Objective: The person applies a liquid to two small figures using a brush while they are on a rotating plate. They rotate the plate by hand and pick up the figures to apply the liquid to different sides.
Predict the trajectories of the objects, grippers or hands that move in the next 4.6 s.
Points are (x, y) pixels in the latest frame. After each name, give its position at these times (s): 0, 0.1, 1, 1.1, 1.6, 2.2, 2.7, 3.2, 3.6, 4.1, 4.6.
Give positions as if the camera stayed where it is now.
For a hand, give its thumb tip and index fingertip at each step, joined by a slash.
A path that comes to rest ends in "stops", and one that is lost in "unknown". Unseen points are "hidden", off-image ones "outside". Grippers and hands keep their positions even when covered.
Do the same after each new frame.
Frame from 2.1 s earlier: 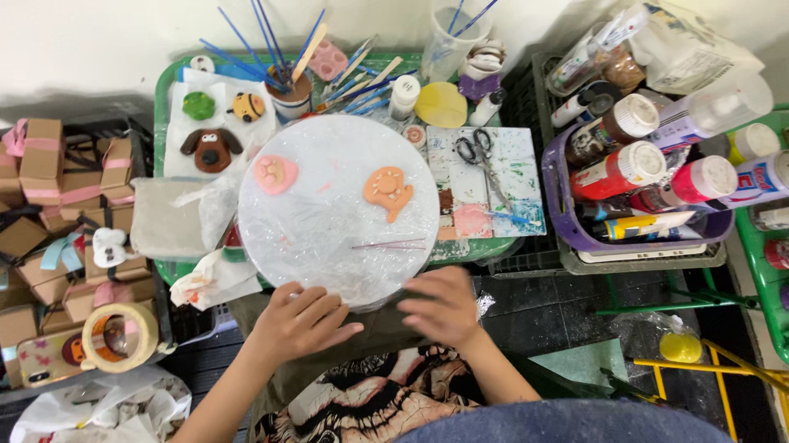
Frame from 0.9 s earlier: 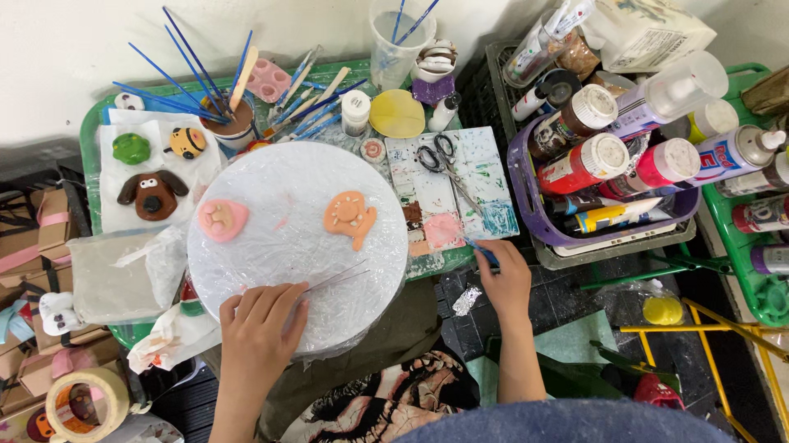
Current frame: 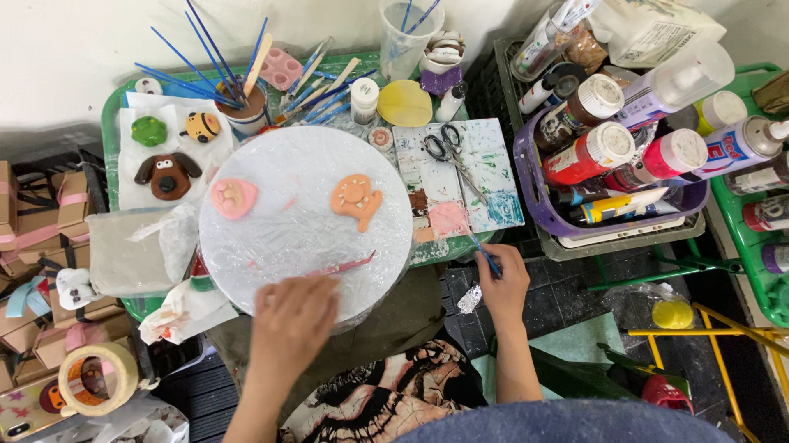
blue-handled paintbrush: (482, 251) (482, 252) (478, 257) (478, 255) (483, 251) (496, 258) (508, 263) (196, 346) (170, 360) (187, 335) (196, 337)
crumpled paint-stained white tissue: (176, 315) (176, 315) (176, 315) (176, 315) (176, 315) (176, 315) (176, 315) (176, 315) (152, 315) (160, 310) (177, 302)
left hand: (336, 298)/(334, 282) (379, 314)/(376, 297) (448, 294)/(443, 246) (448, 294)/(443, 246) (450, 297)/(446, 247) (452, 296)/(449, 247) (325, 375)/(339, 358) (177, 331)/(159, 322) (162, 339)/(149, 323) (172, 327)/(161, 313) (188, 317)/(171, 319)
right hand: (479, 253)/(485, 247) (481, 255)/(487, 249) (478, 266)/(483, 263) (479, 268)/(484, 265) (491, 263)/(490, 252) (502, 268)/(502, 259) (516, 283)/(518, 268) (238, 354)/(220, 335) (217, 370)/(191, 349) (225, 343)/(202, 326) (228, 343)/(204, 326)

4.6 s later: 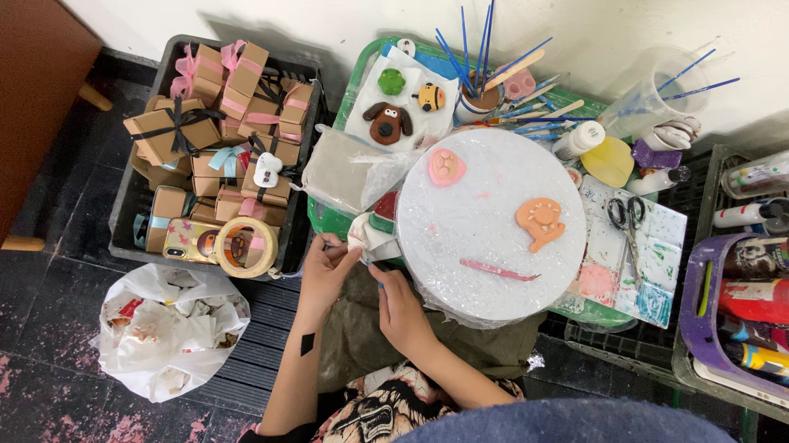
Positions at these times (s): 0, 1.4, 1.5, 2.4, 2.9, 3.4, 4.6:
right hand: (380, 291)/(373, 267) (394, 301)/(383, 280) (389, 289)/(378, 268) (390, 290)/(380, 274) (396, 298)/(386, 281) (400, 296)/(386, 281) (389, 293)/(377, 278)

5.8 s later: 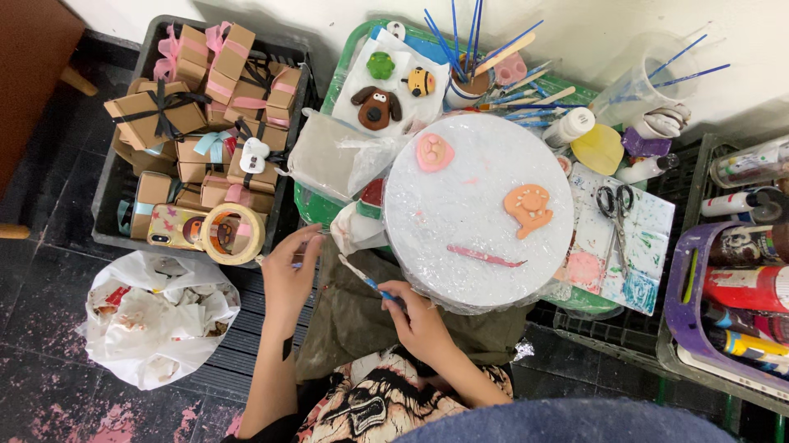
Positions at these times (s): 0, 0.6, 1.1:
blue-handled paintbrush: (366, 279) (596, 267) (638, 284)
left hand: (316, 241)/(318, 237) (375, 236)/(372, 231) (469, 268)/(481, 263)
right hand: (389, 302)/(384, 287) (594, 285)/(602, 275) (637, 298)/(647, 297)

